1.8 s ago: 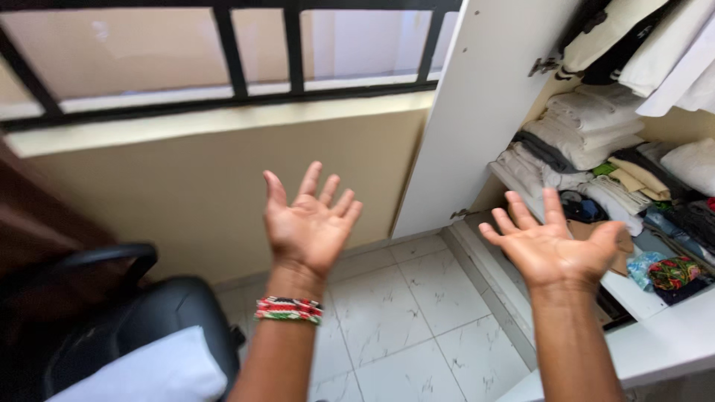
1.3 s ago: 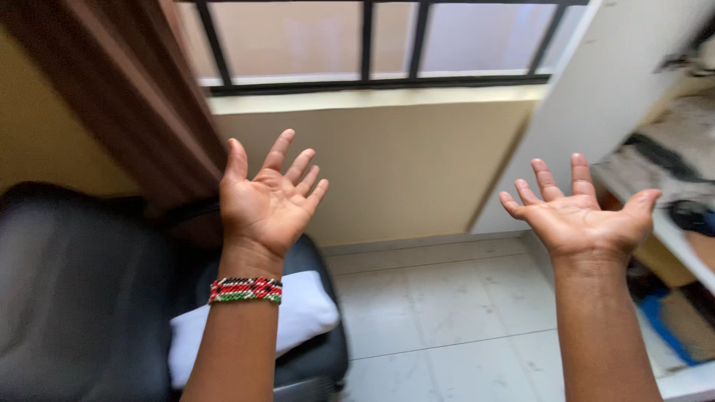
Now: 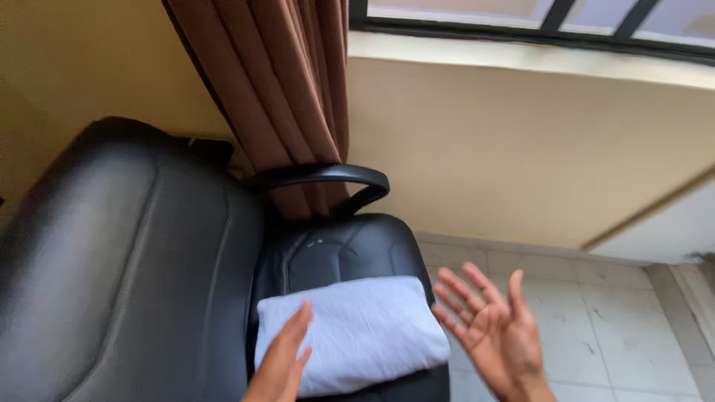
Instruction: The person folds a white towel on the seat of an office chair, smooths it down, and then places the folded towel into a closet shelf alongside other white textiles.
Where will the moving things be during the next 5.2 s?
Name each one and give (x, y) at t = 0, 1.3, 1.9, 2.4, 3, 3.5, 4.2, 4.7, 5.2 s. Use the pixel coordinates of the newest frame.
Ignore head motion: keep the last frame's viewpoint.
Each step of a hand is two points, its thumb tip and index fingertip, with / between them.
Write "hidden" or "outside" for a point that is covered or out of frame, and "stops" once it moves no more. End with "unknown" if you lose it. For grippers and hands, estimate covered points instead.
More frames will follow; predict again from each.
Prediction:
white towel with green lettering: (352, 335) (371, 325) (376, 258) (376, 268) (375, 278) (375, 284) (377, 293) (381, 289) (388, 277)
left hand: (300, 310)/(306, 309) (353, 324)/(357, 323) (360, 301)/(368, 291) (359, 285)/(332, 260) (349, 286)/(335, 274) (366, 277)/(353, 250) (319, 318)/(332, 315) (332, 295)/(310, 275) (375, 276)/(371, 249)
right hand: (522, 272)/(464, 266) (387, 321)/(381, 291) (403, 299)/(403, 275) (392, 284)/(399, 281) (412, 295)/(415, 294) (383, 278)/(381, 263) (426, 314)/(420, 301) (439, 271)/(441, 268) (413, 268)/(422, 244)

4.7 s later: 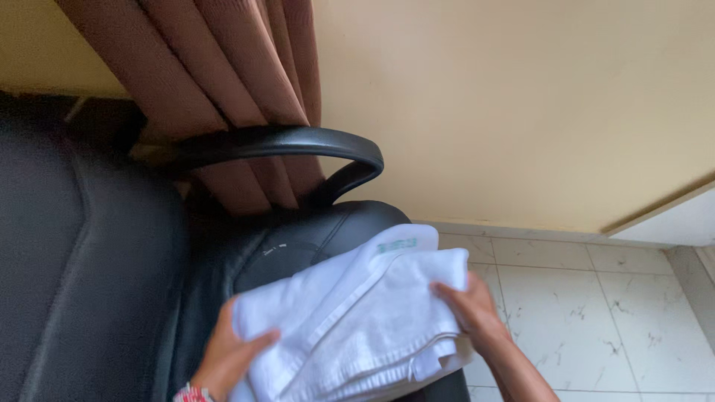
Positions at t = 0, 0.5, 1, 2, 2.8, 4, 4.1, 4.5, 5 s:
white towel with green lettering: (355, 318) (367, 307) (346, 301) (360, 307) (373, 308) (353, 314) (359, 314) (364, 297) (351, 316)
left hand: (280, 329)/(250, 295) (347, 303)/(342, 260) (266, 247)/(269, 244) (291, 280)/(300, 262) (309, 353)/(270, 267) (295, 302)/(289, 277) (269, 310)/(271, 278) (261, 246)/(255, 232) (319, 262)/(304, 218)
right hand: (438, 290)/(439, 285) (403, 288)/(418, 253) (446, 236)/(446, 225) (443, 228)/(438, 223) (361, 339)/(362, 294) (366, 326)/(366, 279) (401, 316)/(396, 281) (496, 270)/(483, 241) (373, 274)/(367, 243)

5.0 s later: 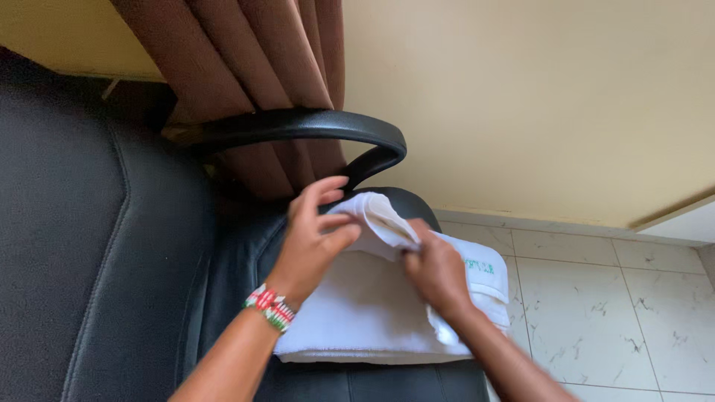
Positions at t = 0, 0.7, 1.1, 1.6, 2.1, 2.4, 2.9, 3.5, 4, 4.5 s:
white towel with green lettering: (380, 290) (421, 266) (401, 300) (409, 298) (390, 272) (387, 272) (380, 265) (667, 308) hidden hidden
left hand: (351, 236)/(337, 193) (339, 246)/(324, 247) (325, 222)/(292, 186) (324, 304)/(296, 294) (338, 284)/(344, 282) (360, 310)/(369, 292) outside/(431, 264) (583, 193)/(563, 106) unknown
right hand: (403, 252)/(398, 221) (480, 227)/(475, 209) (486, 257)/(484, 257) (506, 271)/(511, 261) (366, 282)/(369, 274) (381, 310)/(375, 287) (441, 252)/(429, 249) unknown

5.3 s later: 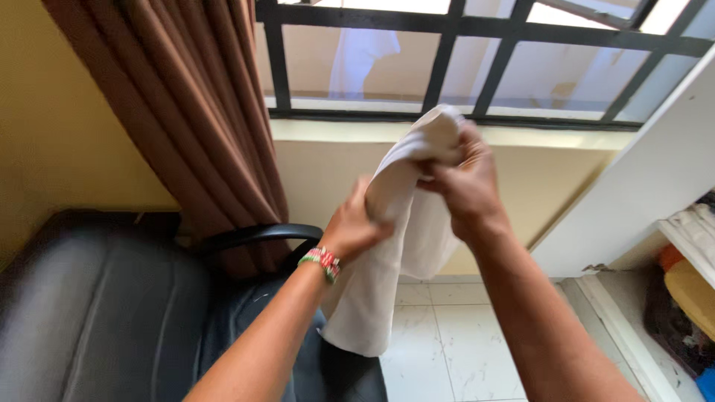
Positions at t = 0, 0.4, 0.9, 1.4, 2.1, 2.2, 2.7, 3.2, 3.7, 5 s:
white towel with green lettering: (391, 240) (356, 250) (304, 322) (337, 300) (297, 329) (297, 324) (291, 332) (296, 332) (294, 334) (319, 310)
left hand: (392, 224)/(377, 180) (299, 255)/(310, 228) (311, 274)/(316, 251) (281, 306)/(280, 295) (277, 308)/(281, 289) (260, 323)/(260, 303) (289, 275)/(294, 268) (290, 266)/(291, 256) (289, 266)/(290, 252) (230, 286)/(239, 276)
right hand: (420, 165)/(427, 133) (412, 198)/(425, 173) (323, 282)/(322, 251) (372, 251)/(363, 235) (321, 279)/(317, 266) (335, 278)/(327, 262) (302, 291)/(310, 266) (303, 280)/(301, 252) (302, 279)/(310, 268) (411, 237)/(416, 237)

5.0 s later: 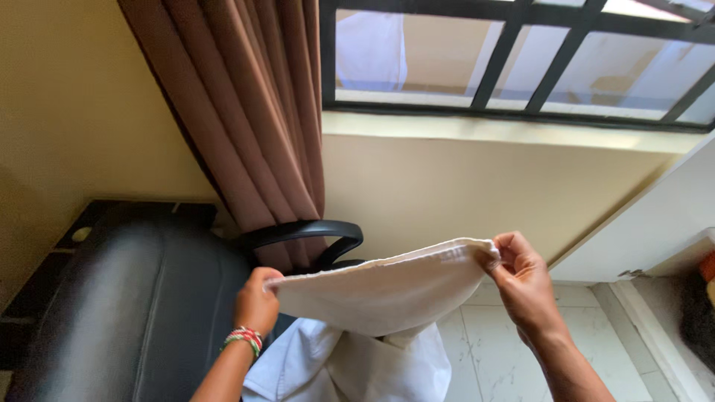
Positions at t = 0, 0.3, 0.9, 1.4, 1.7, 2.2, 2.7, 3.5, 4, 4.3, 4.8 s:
white towel with green lettering: (369, 318) (367, 311) (405, 325) (404, 362) (408, 359) (409, 354) (405, 356) (413, 353) stops
left hand: (269, 286)/(277, 276) (252, 250)/(249, 240) (433, 273)/(433, 247) (439, 283)/(438, 265) (429, 280)/(427, 272) (430, 274)/(429, 273) (439, 273)/(433, 272) (438, 267)/(434, 264) (434, 268)/(433, 267) (426, 264)/(427, 264) (422, 309)/(418, 291)
right hand: (478, 248)/(483, 248) (496, 258)/(493, 253) (451, 260)/(446, 257) (459, 259)/(450, 275) (452, 256)/(446, 276) (449, 267)/(437, 272) (447, 272)/(443, 268) (454, 264)/(443, 264) (450, 268)/(437, 269) (446, 270)/(436, 272) (468, 259)/(461, 256)

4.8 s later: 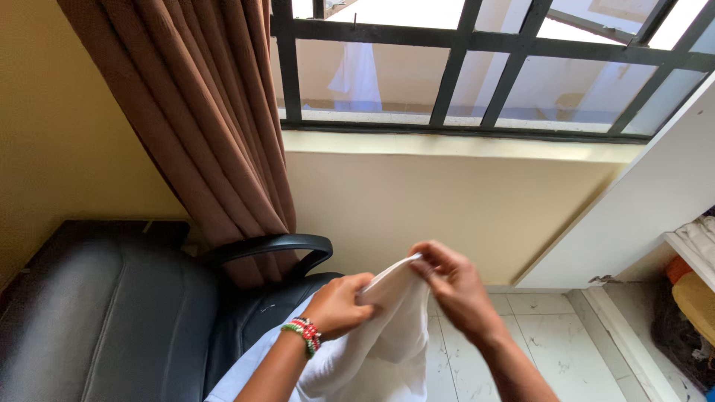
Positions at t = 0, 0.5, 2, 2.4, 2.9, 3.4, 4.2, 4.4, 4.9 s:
white towel with green lettering: (369, 348) (373, 313) (374, 351) (370, 340) (375, 322) (367, 317) (368, 304) (354, 324) (356, 320)
left hand: (375, 310)/(374, 294) (284, 282)/(296, 276) (380, 297)/(384, 292) (379, 289)/(385, 277) (365, 276)/(376, 268) (372, 251)/(376, 241) (327, 290)/(338, 285) (356, 268)/(356, 265) (334, 315)/(329, 308)
right hand: (413, 262)/(409, 259) (484, 222)/(479, 221) (416, 277)/(412, 243) (404, 272)/(400, 256) (430, 265)/(431, 220) (391, 263)/(392, 241) (437, 232)/(436, 203) (371, 277)/(374, 230) (399, 238)/(398, 227)

